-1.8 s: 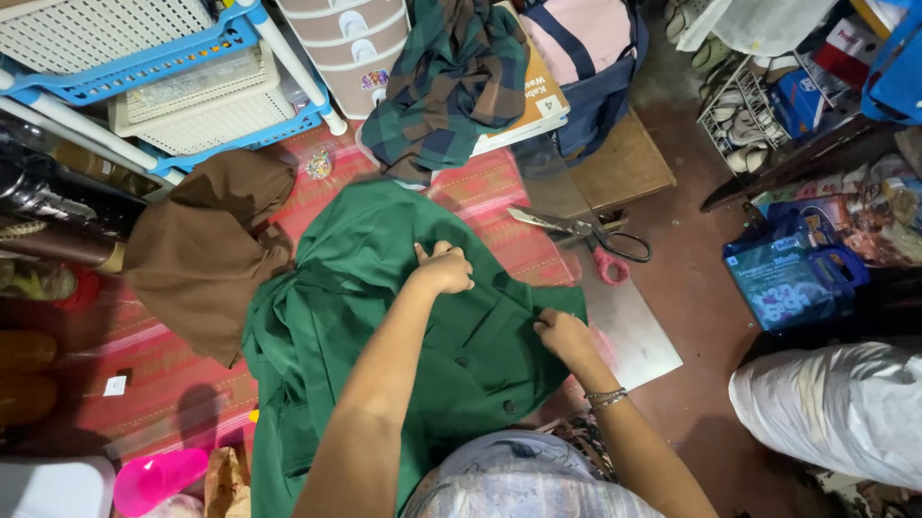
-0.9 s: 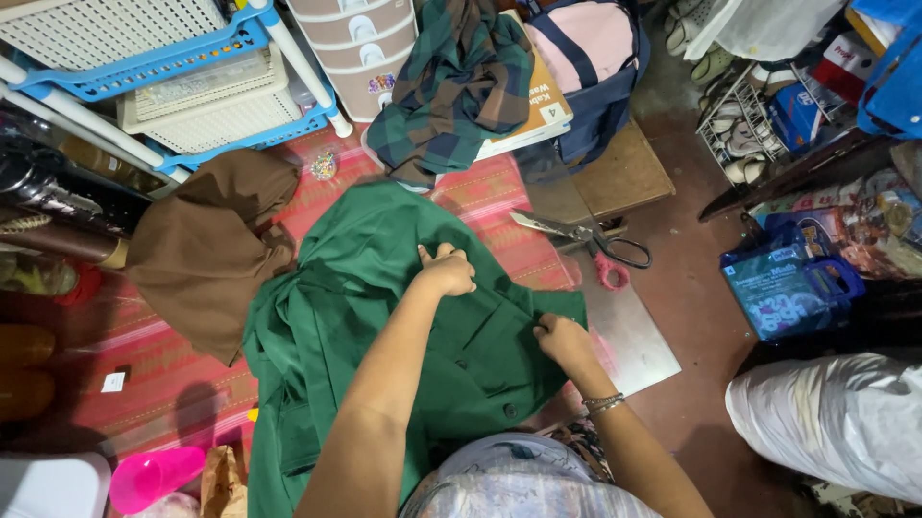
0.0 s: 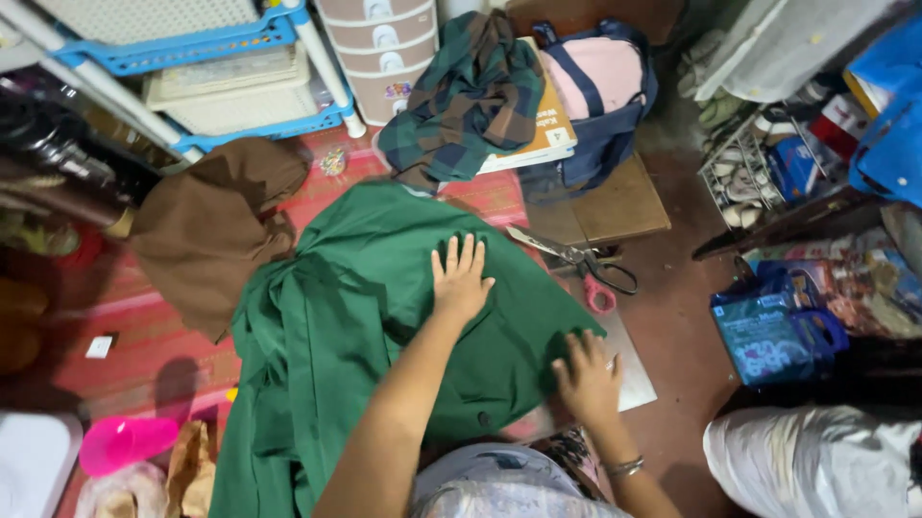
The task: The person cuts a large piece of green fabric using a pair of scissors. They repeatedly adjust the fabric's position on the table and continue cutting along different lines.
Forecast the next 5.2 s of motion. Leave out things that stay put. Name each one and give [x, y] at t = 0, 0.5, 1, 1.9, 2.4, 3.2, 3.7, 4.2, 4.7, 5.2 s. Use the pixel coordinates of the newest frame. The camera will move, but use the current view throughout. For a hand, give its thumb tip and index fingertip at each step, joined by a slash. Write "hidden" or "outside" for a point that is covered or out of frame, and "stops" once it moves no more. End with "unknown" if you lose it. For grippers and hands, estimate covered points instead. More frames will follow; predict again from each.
green fabric jacket: [389, 331] [397, 349] [396, 362] [386, 353] [389, 358] [388, 354] stops
pink-handled scissors: [579, 259] [579, 264] [599, 271] [656, 433] [634, 424] stops
left hand: [493, 278]/[480, 241] [536, 359]/[501, 310] [571, 396]/[542, 366] [589, 411]/[572, 379] [591, 411]/[574, 384] stops
right hand: [555, 361]/[568, 333] [595, 299]/[599, 278] [619, 300]/[620, 289] [676, 463]/[682, 469] [639, 445]/[649, 455] [635, 454]/[632, 444] [631, 449]/[627, 441] [630, 447]/[635, 444] [632, 448]/[636, 446] [635, 453]/[632, 447]

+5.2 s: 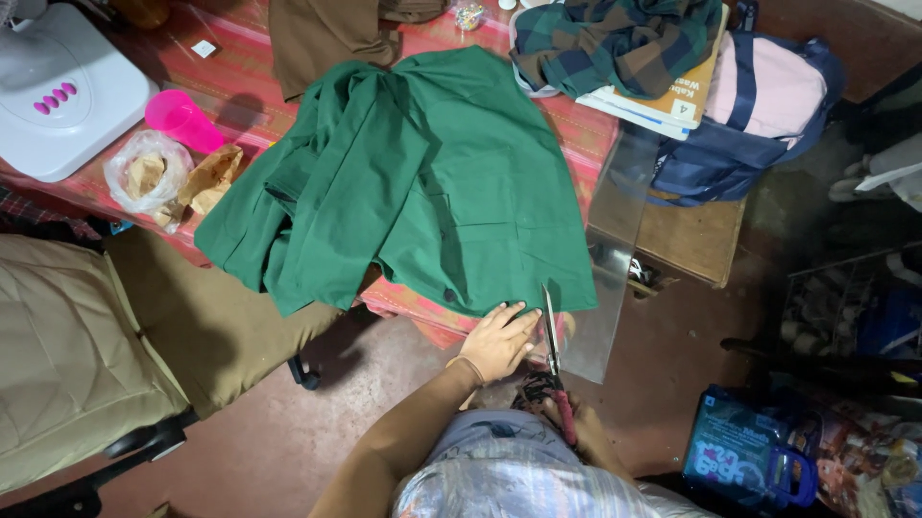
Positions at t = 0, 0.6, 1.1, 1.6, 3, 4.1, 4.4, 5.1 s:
pink-handled scissors: [556, 370] [556, 368] [555, 368] [577, 400] [600, 412] [595, 412] [587, 402] [562, 375]
left hand: [532, 344]/[535, 324] [532, 345]/[535, 324] [532, 344]/[535, 325] [543, 332]/[547, 309] [525, 237]/[520, 247] [563, 288]/[566, 289] [528, 322]/[530, 310] [528, 319]/[538, 309]
right hand: [544, 400]/[545, 400] [547, 395]/[550, 404] [543, 398]/[545, 398] [582, 422]/[573, 433] [586, 444]/[588, 443] [581, 441]/[586, 451] [590, 428]/[586, 445] [550, 406]/[560, 412]

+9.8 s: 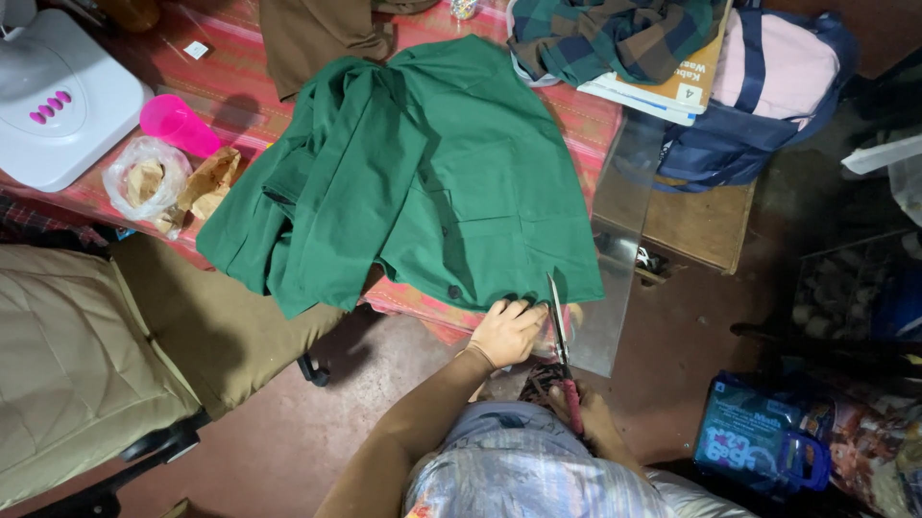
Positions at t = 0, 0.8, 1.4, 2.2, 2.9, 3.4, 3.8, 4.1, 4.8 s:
pink-handled scissors: [563, 358] [562, 359] [563, 360] [563, 342] [564, 342] [563, 318] [563, 320] [564, 321] [560, 298]
right hand: [553, 387]/[560, 397] [550, 391]/[556, 398] [547, 392]/[555, 397] [549, 369]/[553, 368] [550, 371]/[553, 366] [544, 340]/[555, 349] [541, 348]/[554, 349] [546, 351]/[556, 350] [543, 313]/[553, 328]

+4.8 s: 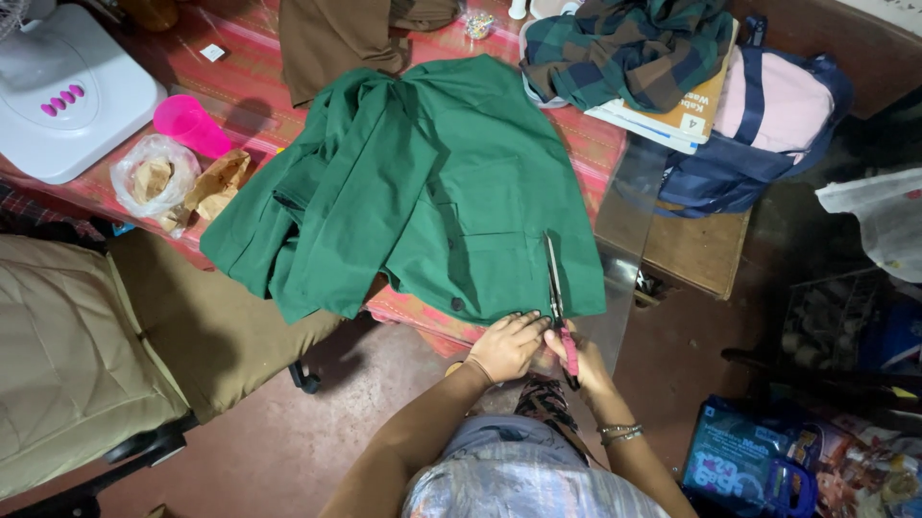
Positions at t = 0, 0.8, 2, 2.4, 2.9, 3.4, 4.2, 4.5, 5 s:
pink-handled scissors: [559, 314] [561, 316] [561, 325] [560, 325] [560, 318] [558, 310] [554, 295] [555, 288] [554, 285]
left hand: [538, 345]/[544, 337] [537, 345]/[543, 338] [538, 345]/[543, 338] [538, 345]/[545, 337] [538, 346]/[545, 338] [538, 349]/[543, 340] [528, 269]/[521, 231] [528, 269]/[524, 230] [528, 269]/[528, 233]
right hand: [542, 328]/[551, 343] [542, 333]/[550, 345] [541, 343]/[550, 352] [541, 345]/[551, 352] [545, 334]/[554, 348] [541, 326]/[557, 351] [542, 309]/[551, 326] [538, 301]/[548, 320] [534, 301]/[545, 319]

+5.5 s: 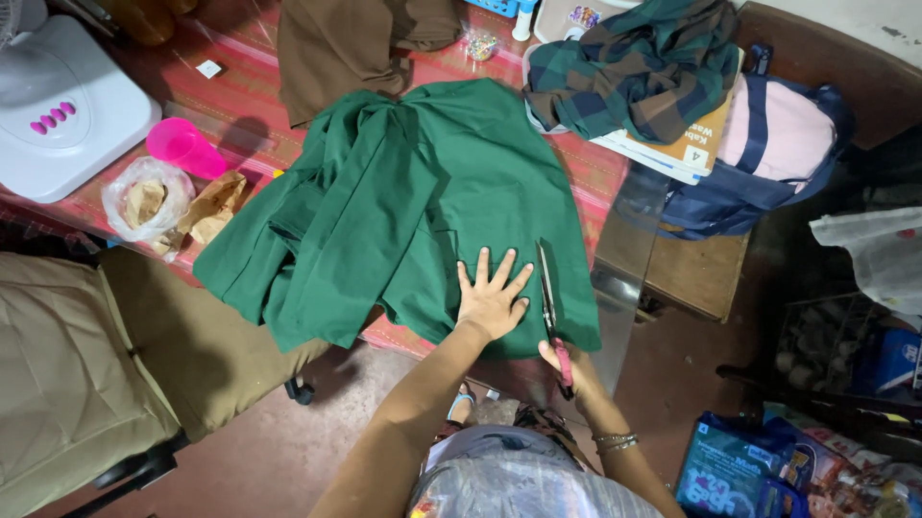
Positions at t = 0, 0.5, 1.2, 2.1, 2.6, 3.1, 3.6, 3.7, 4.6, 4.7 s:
green fabric jacket: [409, 217] [410, 217] [409, 217] [409, 218] [410, 218] [410, 217] [412, 223] [414, 226] [430, 296] [430, 299]
pink-handled scissors: [552, 322] [550, 323] [552, 324] [552, 328] [549, 315] [550, 317] [563, 347] [577, 372] [609, 339] [608, 306]
right hand: [535, 336]/[542, 345] [533, 337]/[540, 349] [539, 336]/[542, 347] [530, 348]/[540, 353] [530, 334]/[541, 345] [529, 337]/[540, 350] [556, 364]/[558, 345] [572, 393]/[560, 379] [587, 376]/[610, 373] [588, 335]/[613, 346]

